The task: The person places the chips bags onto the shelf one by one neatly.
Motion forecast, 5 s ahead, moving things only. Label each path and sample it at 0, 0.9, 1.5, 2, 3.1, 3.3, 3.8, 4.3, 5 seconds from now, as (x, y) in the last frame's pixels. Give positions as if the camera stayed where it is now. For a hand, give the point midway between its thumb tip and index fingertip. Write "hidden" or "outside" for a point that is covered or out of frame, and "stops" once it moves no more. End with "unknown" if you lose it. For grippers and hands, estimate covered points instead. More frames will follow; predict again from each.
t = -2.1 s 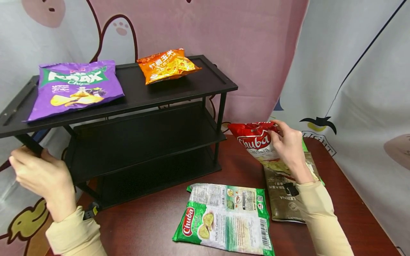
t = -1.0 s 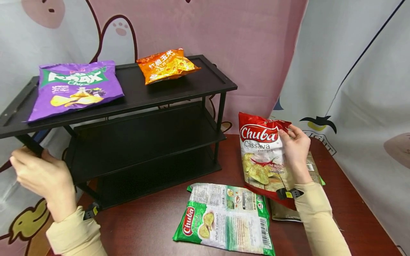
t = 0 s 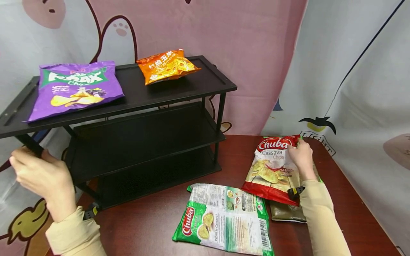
red and white Chuba cassava chips bag: (274, 168) (276, 168) (270, 167) (261, 169) (260, 169) (263, 165) (270, 151) (271, 142) (240, 151)
right hand: (298, 141) (258, 182) (259, 176) (253, 175) (276, 154) (278, 149) (290, 139) (298, 136) (269, 140)

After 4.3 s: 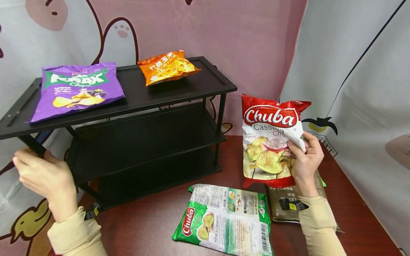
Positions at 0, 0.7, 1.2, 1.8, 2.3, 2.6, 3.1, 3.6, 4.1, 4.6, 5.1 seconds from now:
red and white Chuba cassava chips bag: (271, 142) (240, 151) (208, 147) (188, 144) (179, 144) (177, 146) (177, 146) (178, 145) (173, 145) (158, 146) (151, 147)
right hand: (298, 137) (269, 141) (233, 133) (208, 121) (198, 121) (196, 124) (181, 144) (179, 169) (171, 167) (156, 169) (147, 168)

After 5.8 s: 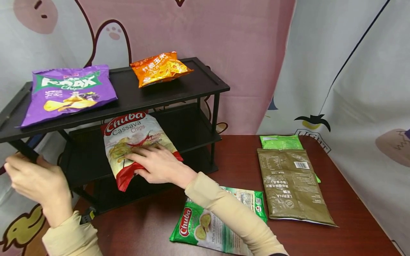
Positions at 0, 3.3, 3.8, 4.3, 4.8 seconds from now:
red and white Chuba cassava chips bag: (136, 144) (117, 144) stops
right hand: (134, 164) (157, 169) (223, 162) unknown

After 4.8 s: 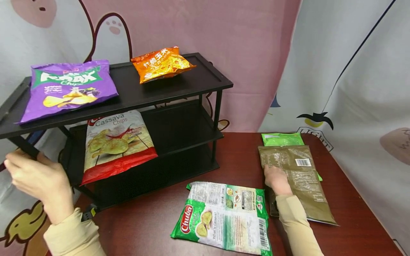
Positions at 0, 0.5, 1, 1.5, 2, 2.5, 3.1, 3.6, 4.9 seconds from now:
pale blue and brown cassava chips bag: (294, 181) (290, 171) (285, 151) (276, 142) (278, 150) (274, 159) stops
right hand: (273, 175) (277, 162) (286, 142) (300, 139) (310, 156) (301, 160) (273, 174) (272, 171) (262, 169)

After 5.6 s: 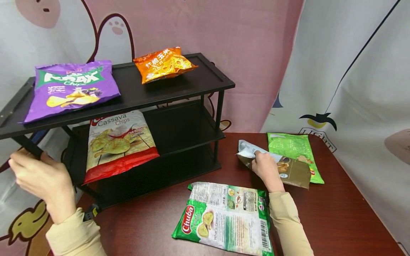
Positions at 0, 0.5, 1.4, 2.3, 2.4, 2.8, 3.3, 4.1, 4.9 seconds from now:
pale blue and brown cassava chips bag: (274, 164) (264, 168) (262, 173) (267, 172) (269, 170) (271, 163) (271, 153) (272, 149) (234, 155)
right hand: (262, 161) (258, 154) (267, 155) (279, 149) (280, 148) (288, 142) (300, 135) (306, 131) (261, 136)

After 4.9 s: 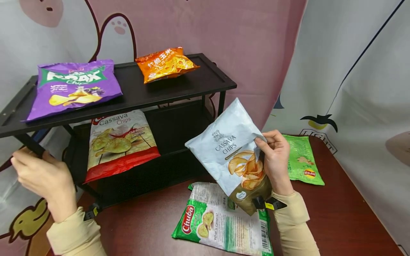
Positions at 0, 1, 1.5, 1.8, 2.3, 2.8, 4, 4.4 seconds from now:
pale blue and brown cassava chips bag: (235, 156) (198, 154) (189, 154) (189, 154) (189, 155) (188, 144) (186, 134) (184, 130)
right hand: (263, 136) (224, 126) (216, 128) (203, 148) (194, 185) (200, 162) (193, 158) (188, 154)

